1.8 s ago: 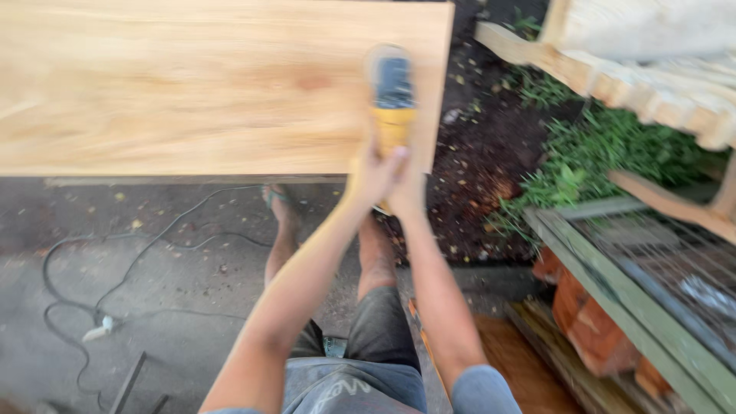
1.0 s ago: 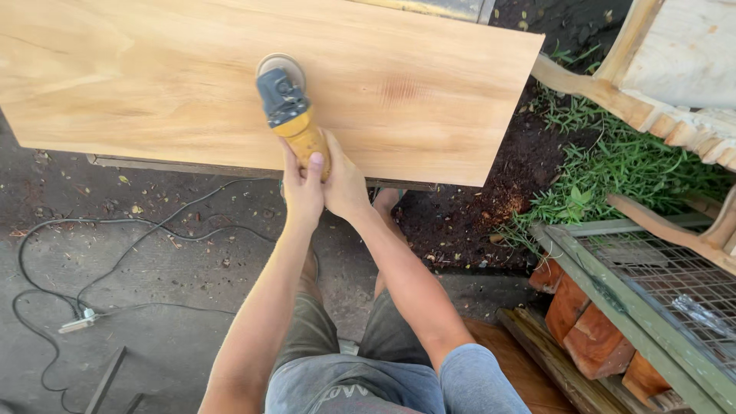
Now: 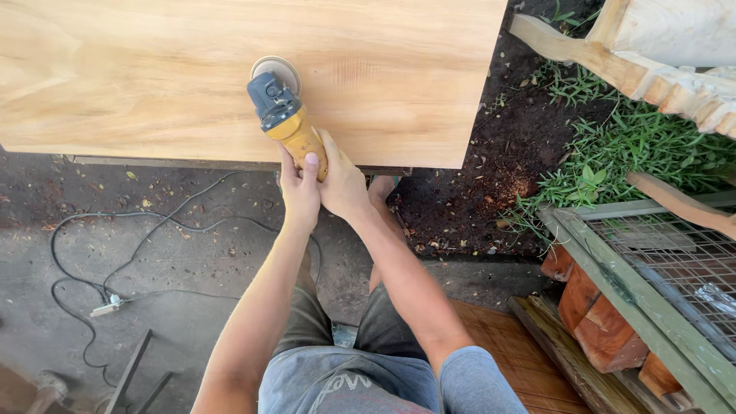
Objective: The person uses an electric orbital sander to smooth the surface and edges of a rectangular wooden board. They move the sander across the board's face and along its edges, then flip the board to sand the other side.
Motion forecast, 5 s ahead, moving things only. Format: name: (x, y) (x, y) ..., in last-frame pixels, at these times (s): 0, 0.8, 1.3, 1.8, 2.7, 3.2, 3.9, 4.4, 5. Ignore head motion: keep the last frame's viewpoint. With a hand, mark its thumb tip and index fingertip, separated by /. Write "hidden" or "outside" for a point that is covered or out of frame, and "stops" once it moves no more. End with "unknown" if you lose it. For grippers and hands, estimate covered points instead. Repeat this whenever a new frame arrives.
yellow and dark grey electric sander: (289, 128) (351, 130) (428, 139) (249, 130) (386, 169) (413, 159) (447, 156) (501, 152) (441, 145)
left hand: (314, 156)/(284, 134) (369, 160)/(340, 135) (427, 172)/(401, 129) (260, 162)/(234, 128) (393, 199)/(364, 164) (427, 191)/(402, 159) (457, 188)/(428, 156) (502, 185)/(477, 140) (437, 180)/(412, 130)
right hand: (307, 169)/(327, 126) (352, 173)/(382, 135) (397, 172)/(425, 149) (243, 174)/(275, 140) (370, 203)/(402, 175) (409, 198)/(434, 168) (438, 193)/(465, 165) (472, 184)/(500, 161) (409, 176)/(435, 154)

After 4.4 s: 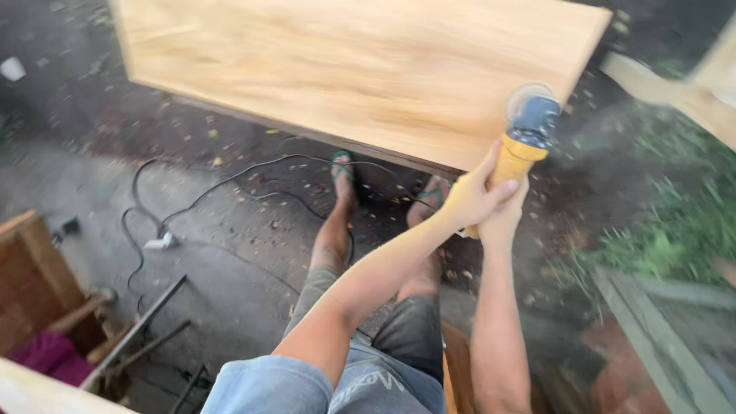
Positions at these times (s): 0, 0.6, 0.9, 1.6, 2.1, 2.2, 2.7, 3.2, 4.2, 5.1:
yellow and dark grey electric sander: (519, 152) (455, 135) (361, 119) (503, 147) (468, 173) (437, 166) (434, 182) (444, 188) (488, 210) (242, 158)
left hand: (515, 185)/(495, 138) (446, 169)/(428, 117) (368, 149)/(345, 116) (494, 177)/(478, 129) (467, 202)/(447, 163) (447, 197)/(426, 160) (442, 211)/(422, 172) (442, 217)/(423, 177) (480, 241)/(468, 198) (246, 184)/(230, 153)
right hand: (484, 181)/(517, 163) (420, 163)/(450, 146) (354, 161)/(384, 136) (465, 174)/(503, 157) (441, 201)/(477, 180) (425, 199)/(456, 174) (418, 211)/(452, 188) (418, 217)/(453, 198) (462, 231)/(492, 218) (232, 193)/(248, 162)

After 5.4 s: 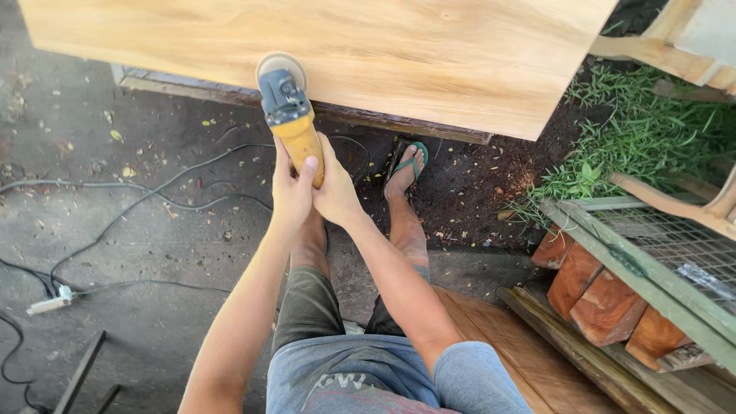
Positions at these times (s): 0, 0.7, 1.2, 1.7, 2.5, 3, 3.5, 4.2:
yellow and dark grey electric sander: (294, 128) (511, 172) (566, 171) (429, 147) (146, 107) (173, 108) (472, 138) (538, 140)
left hand: (310, 161)/(279, 129) (511, 200)/(489, 164) (562, 198)/(549, 160) (440, 175)/(407, 144) (175, 125)/(144, 114) (204, 135)/(166, 113) (478, 167)/(449, 130) (540, 168)/(520, 133)
right hand: (298, 174)/(318, 128) (490, 204)/(518, 180) (542, 195)/(562, 179) (415, 188)/(440, 154) (178, 151)/(176, 100) (206, 159)/(215, 103) (451, 175)/(482, 147) (518, 172)/(541, 151)

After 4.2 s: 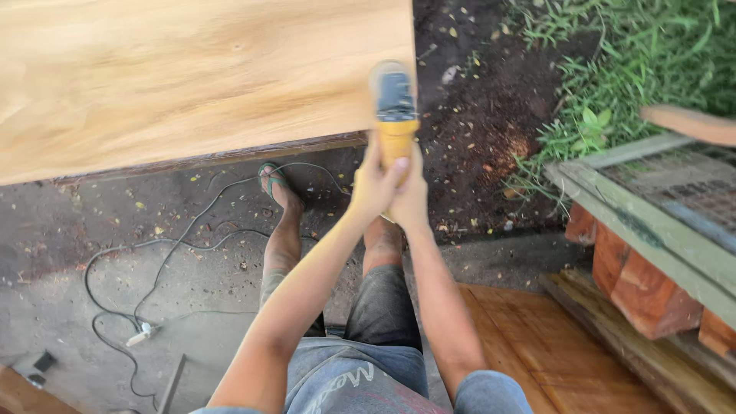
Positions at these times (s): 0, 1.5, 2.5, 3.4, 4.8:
yellow and dark grey electric sander: (397, 129) outside (370, 124) (197, 120) (264, 90)
left hand: (403, 162)/(377, 125) outside (377, 156)/(346, 121) (204, 149)/(172, 124) (281, 126)/(251, 97)
right hand: (380, 171)/(409, 140) outside (351, 170)/(384, 138) (212, 168)/(224, 126) (254, 142)/(288, 97)

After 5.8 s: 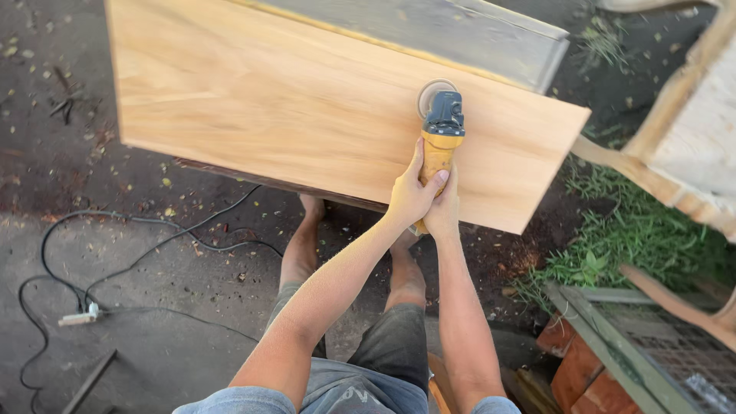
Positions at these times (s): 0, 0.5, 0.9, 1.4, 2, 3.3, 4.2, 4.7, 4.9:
yellow and dark grey electric sander: (440, 143) (270, 115) (145, 74) (220, 76) (527, 154) (539, 271) (543, 307) (575, 357) (583, 365)
light rectangular wooden board: (333, 113) (333, 113) (333, 113) (333, 113) (333, 113) (336, 89) (326, 99) (320, 132) (319, 151)
left hand: (445, 174)/(417, 137) (282, 147)/(253, 122) (173, 101)/(149, 85) (235, 111)/(213, 79) (525, 186)/(504, 146) (349, 181)/(370, 144) (360, 82)/(357, 40) (345, 178)/(337, 157) (342, 203)/(349, 186)
right hand: (417, 182)/(444, 158) (263, 161)/(285, 124) (153, 125)/(165, 79) (219, 129)/(249, 88) (502, 186)/(528, 170) (499, 281)/(517, 271) (500, 311)/(516, 301) (526, 357)/(549, 345) (530, 371)/(554, 354)

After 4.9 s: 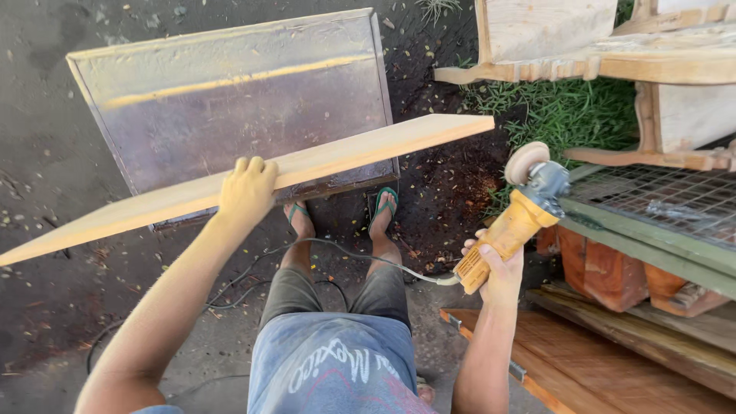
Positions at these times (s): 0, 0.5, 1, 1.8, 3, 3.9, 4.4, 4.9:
yellow and dark grey electric sander: (522, 220) (439, 216) (369, 235) (251, 228) (335, 249) (275, 245) (319, 237) (271, 239)
light rectangular wooden board: (265, 177) (241, 187) (212, 191) (229, 172) (208, 175) (205, 183) (208, 182) (216, 181)
left hand: (275, 189)/(272, 173) (263, 185)/(264, 176) (195, 207)/(186, 196) (209, 196)/(202, 185) (205, 192)/(203, 188) (195, 203)/(192, 195) (193, 200)/(191, 192) (198, 198)/(196, 192)
right hand: (484, 248)/(500, 226) (410, 255)/(427, 220) (348, 280)/(364, 252) (290, 260)/(271, 222) (320, 292)/(336, 271) (268, 289)/(290, 252) (306, 279)/(330, 248) (266, 283)/(289, 248)

